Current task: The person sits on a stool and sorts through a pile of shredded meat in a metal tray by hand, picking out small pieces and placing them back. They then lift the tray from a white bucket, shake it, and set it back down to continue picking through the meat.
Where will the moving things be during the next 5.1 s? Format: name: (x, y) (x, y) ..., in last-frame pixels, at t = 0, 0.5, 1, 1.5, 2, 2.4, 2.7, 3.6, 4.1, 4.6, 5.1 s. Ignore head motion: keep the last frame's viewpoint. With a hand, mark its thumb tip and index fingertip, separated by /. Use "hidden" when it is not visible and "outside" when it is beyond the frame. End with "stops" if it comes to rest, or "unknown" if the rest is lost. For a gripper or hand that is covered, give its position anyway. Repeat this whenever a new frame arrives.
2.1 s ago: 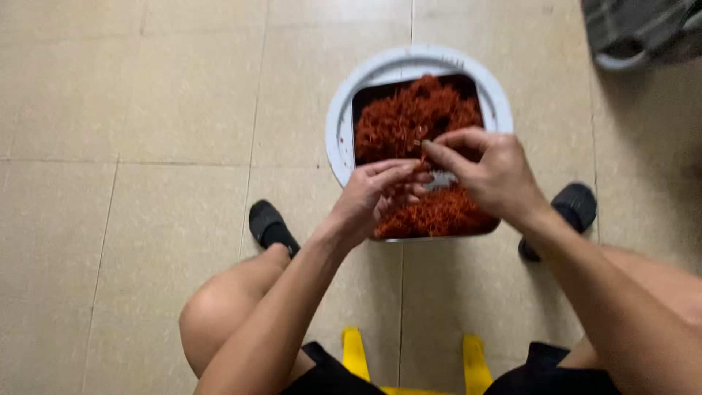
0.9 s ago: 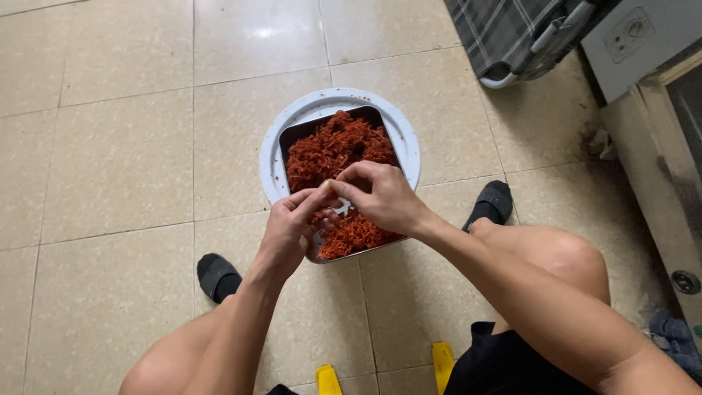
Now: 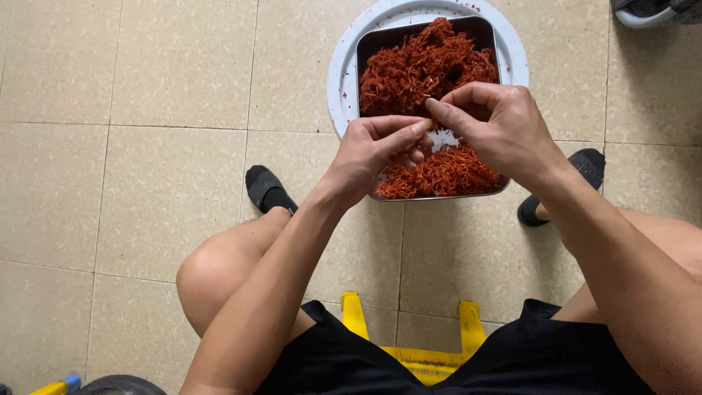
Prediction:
left hand: (416, 125)/(429, 122) (420, 124)/(432, 118) (412, 115)/(423, 107) (423, 124)/(431, 116) (420, 121)/(424, 118) (425, 127)/(434, 122) (424, 126)/(432, 123) (427, 127)/(437, 123) (425, 130)/(432, 127) (427, 130)/(436, 125) (410, 126)/(416, 121)

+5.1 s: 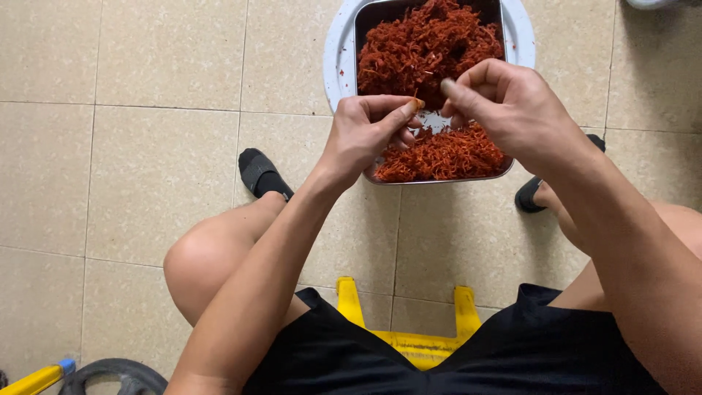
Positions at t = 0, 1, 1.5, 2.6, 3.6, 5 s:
left hand: (412, 105)/(419, 100) (411, 101)/(424, 98) (422, 106)/(435, 103) (406, 97)/(420, 96) (423, 105)/(431, 110) (425, 107)/(436, 110)
right hand: (452, 89)/(451, 99) (431, 108)/(436, 105) (437, 97)/(439, 101) (428, 101)/(433, 102) (431, 101)/(436, 105) (433, 99)/(441, 97)

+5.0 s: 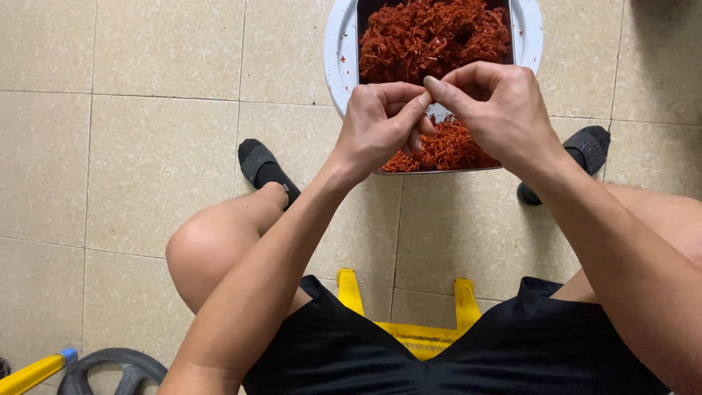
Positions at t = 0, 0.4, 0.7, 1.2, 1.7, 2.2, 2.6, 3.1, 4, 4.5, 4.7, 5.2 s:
small piece of red shredded meat: (428, 94) (419, 98) (440, 132) hidden hidden hidden hidden hidden hidden hidden hidden hidden
small clump of red shredded meat: hidden hidden hidden (410, 137) (411, 128) (438, 84) (444, 93) (444, 105) (428, 84) (424, 78) (431, 79) (429, 91)
left hand: (426, 95)/(437, 98) (408, 92)/(416, 97) (433, 129)/(415, 138) (396, 67)/(439, 105) (389, 67)/(431, 90) (423, 101)/(432, 87) (427, 101)/(441, 95) (432, 109)/(447, 105) (415, 89)/(430, 82) (407, 82)/(426, 77) (415, 84)/(432, 81) (427, 99)/(439, 93)
right hand: (435, 87)/(443, 86) (440, 99)/(442, 102) (457, 128)/(460, 118) (431, 122)/(435, 108) (420, 140)/(423, 118) (449, 80)/(449, 90) (450, 80)/(448, 92) (442, 88)/(447, 95) (444, 90)/(445, 87) (440, 84)/(431, 87) (450, 74)/(444, 78) (438, 97)/(439, 101)

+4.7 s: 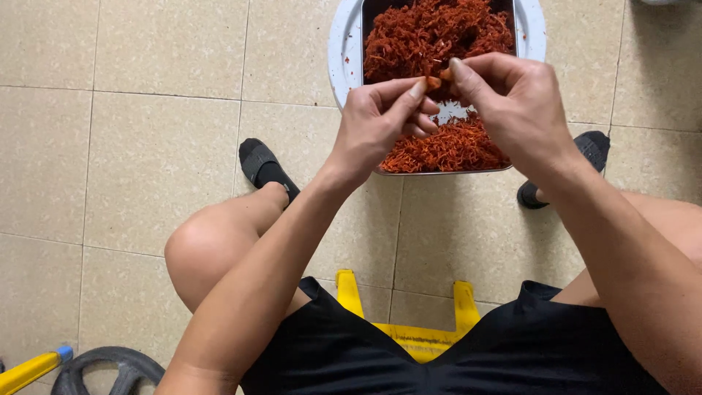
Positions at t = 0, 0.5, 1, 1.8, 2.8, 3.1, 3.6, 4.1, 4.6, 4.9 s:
small clump of red shredded meat: (434, 81) (432, 93) (438, 92) (440, 97) (440, 97) (439, 94) (418, 80) (443, 85) (434, 88) (431, 90)
left hand: (419, 85)/(435, 83) (430, 100)/(442, 95) (434, 100)/(445, 98) (436, 104)/(448, 103) (436, 106)/(449, 103) (435, 101)/(446, 97) (403, 82)/(412, 79) (440, 102)/(445, 96) (432, 97)/(442, 95) (429, 95)/(435, 94)
right hand: (454, 77)/(447, 80) (442, 99)/(442, 103) (445, 92)/(453, 92) (445, 93)/(448, 95) (443, 90)/(447, 94) (441, 89)/(441, 97) (458, 76)/(450, 88) (452, 80)/(445, 94) (450, 82)/(444, 88) (449, 87)/(447, 91)

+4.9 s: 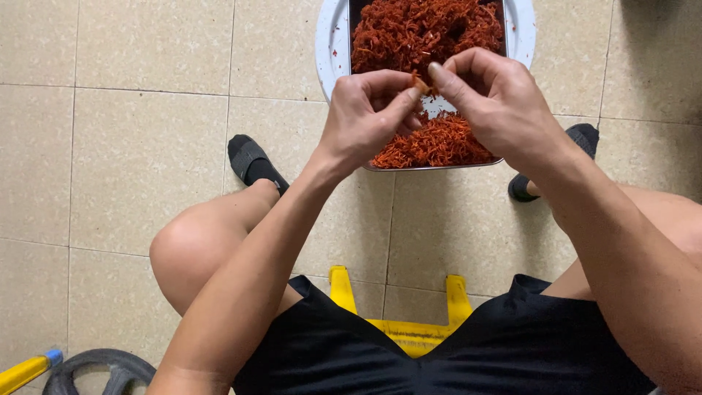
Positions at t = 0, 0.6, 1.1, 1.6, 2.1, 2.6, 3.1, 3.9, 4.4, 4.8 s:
small clump of red shredded meat: (420, 83) (425, 85) (424, 83) (417, 80) (424, 86) (427, 85) (426, 83) (436, 95) (429, 84) (427, 88)
right hand: (438, 80)/(437, 84) (437, 80)/(438, 90) (437, 81)/(435, 92) (459, 71)/(458, 64) (433, 85)/(435, 89) (451, 84)/(444, 73) (439, 88)/(437, 73) (441, 84)/(447, 90) (437, 87)/(434, 87) (433, 87)/(435, 90)

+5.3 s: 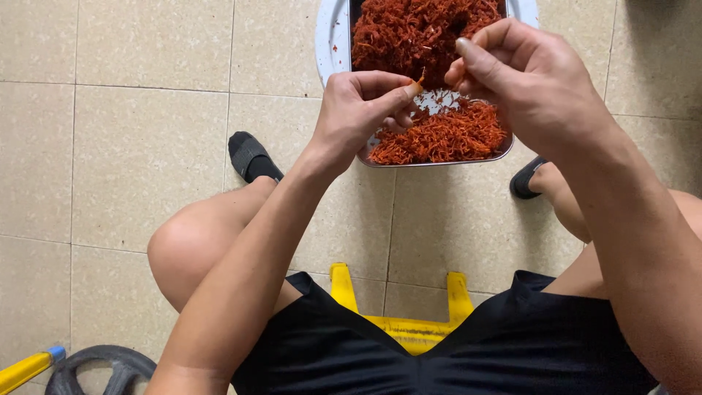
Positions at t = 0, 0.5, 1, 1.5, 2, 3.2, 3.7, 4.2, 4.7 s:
small clump of red shredded meat: (418, 84) (430, 89) (429, 83) (424, 89) (416, 86) (426, 99) (415, 83) (421, 95) (422, 81)
left hand: (411, 87)/(416, 84) (420, 94)/(432, 91) (412, 85)/(428, 88) (416, 93)/(432, 93) (408, 86)/(419, 89) (418, 104)/(429, 94) (412, 95)/(423, 90) (415, 102)/(429, 96) (411, 91)/(426, 88)
right hand: (465, 55)/(459, 61) (457, 63)/(455, 70) (442, 75)/(438, 76) (433, 88)/(440, 85) (439, 75)/(438, 79) (425, 91)/(429, 93) (433, 85)/(441, 85) (424, 91)/(432, 95) (436, 79)/(438, 76)

